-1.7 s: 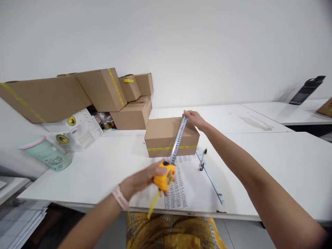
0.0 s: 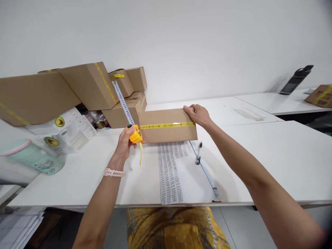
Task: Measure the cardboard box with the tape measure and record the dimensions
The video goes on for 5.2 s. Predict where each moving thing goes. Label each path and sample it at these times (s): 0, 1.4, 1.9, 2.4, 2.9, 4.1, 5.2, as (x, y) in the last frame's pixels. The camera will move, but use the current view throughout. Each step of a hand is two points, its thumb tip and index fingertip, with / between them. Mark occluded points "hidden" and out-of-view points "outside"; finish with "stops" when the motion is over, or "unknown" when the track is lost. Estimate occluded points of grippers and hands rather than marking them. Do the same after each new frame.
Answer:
yellow tape measure: (135, 135) (179, 174) (178, 190) (178, 190) (177, 188) (161, 164) (161, 164)
cardboard box with yellow tape stripe: (168, 125) (167, 123) (167, 136) (164, 130) stops
black and clear pen: (199, 154) (199, 154) (199, 154) (199, 154) hidden (215, 146) (205, 144)
left hand: (136, 129)/(138, 129) (186, 173)/(180, 172) (185, 197)/(180, 180) (185, 199)/(180, 182) (186, 204)/(174, 173) (201, 183)/(196, 163) (207, 183)/(199, 163)
right hand: (185, 107)/(186, 111) (179, 107)/(170, 106) (173, 132)/(175, 124) (187, 106)/(179, 101) (171, 139)/(167, 138) (214, 136)/(206, 145) (189, 147)/(194, 151)

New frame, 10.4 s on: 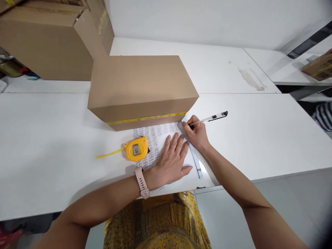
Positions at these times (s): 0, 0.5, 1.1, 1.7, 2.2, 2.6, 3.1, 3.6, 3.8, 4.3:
black and clear pen: (206, 120) (208, 119) (191, 128) stops
right hand: (183, 123)/(188, 127) (183, 123)/(189, 128) (203, 119)/(195, 110) (205, 120)/(203, 111) (205, 121)/(201, 114) (202, 120)/(197, 113) (203, 133)/(201, 127) (202, 145)/(201, 137) (202, 147)/(201, 139) (204, 148)/(201, 139)

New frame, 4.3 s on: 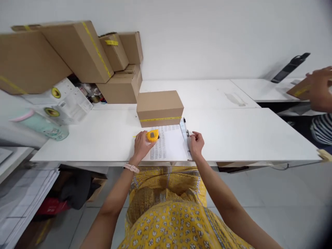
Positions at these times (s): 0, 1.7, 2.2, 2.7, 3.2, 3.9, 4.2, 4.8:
yellow tape measure: (153, 136) (124, 102) (130, 103) (129, 99) (128, 101) (155, 128) (160, 116) (162, 116)
right hand: (193, 137)/(192, 133) (181, 96)/(183, 96) (177, 99)/(179, 101) (176, 100)/(179, 103) (176, 101)/(179, 102) (165, 88)/(164, 91) (164, 89)/(162, 87) (164, 94)/(159, 90)

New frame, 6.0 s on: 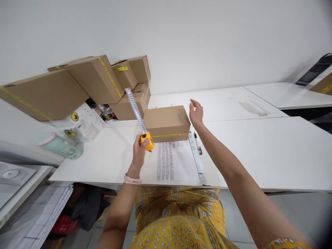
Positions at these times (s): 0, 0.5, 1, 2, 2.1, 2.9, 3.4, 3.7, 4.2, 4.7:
yellow tape measure: (147, 142) (139, 129) (158, 146) (169, 151) (170, 151) (161, 159) (162, 168) (169, 187) (170, 167) (160, 117)
cardboard box with yellow tape stripe: (167, 124) (167, 123) (168, 122) (168, 116) (168, 116) (167, 122) stops
left hand: (150, 138)/(146, 133) (139, 124)/(139, 124) (160, 145)/(158, 137) (173, 149)/(171, 145) (173, 150)/(171, 144) (163, 160)/(162, 149) (166, 169)/(164, 158) (173, 196)/(171, 174) (175, 176)/(166, 151) (163, 120)/(162, 111)
right hand: (192, 103)/(190, 99) (186, 111)/(187, 108) (183, 106)/(183, 110) (180, 105)/(170, 101) (180, 105)/(170, 101) (181, 111)/(173, 107) (181, 127)/(173, 121) (194, 131)/(187, 125) (185, 169)/(180, 161) (183, 176)/(180, 167)

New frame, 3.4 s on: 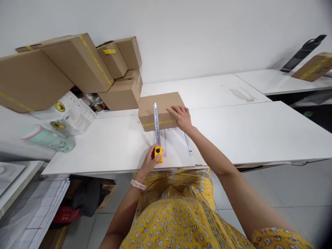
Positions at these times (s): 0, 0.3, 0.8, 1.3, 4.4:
yellow tape measure: (158, 154) (165, 169) (166, 152) (154, 105) (156, 108)
black and clear pen: (192, 129) (192, 129) (192, 129) (192, 129) (203, 139)
left hand: (162, 154)/(160, 145) (170, 177)/(167, 159) (171, 159)/(162, 138) (157, 108)/(156, 99) (198, 161)/(204, 163)
right hand: (176, 114)/(167, 109) (187, 116)/(181, 111) (180, 153)/(175, 146) (178, 159)/(175, 152) (186, 133)/(188, 138)

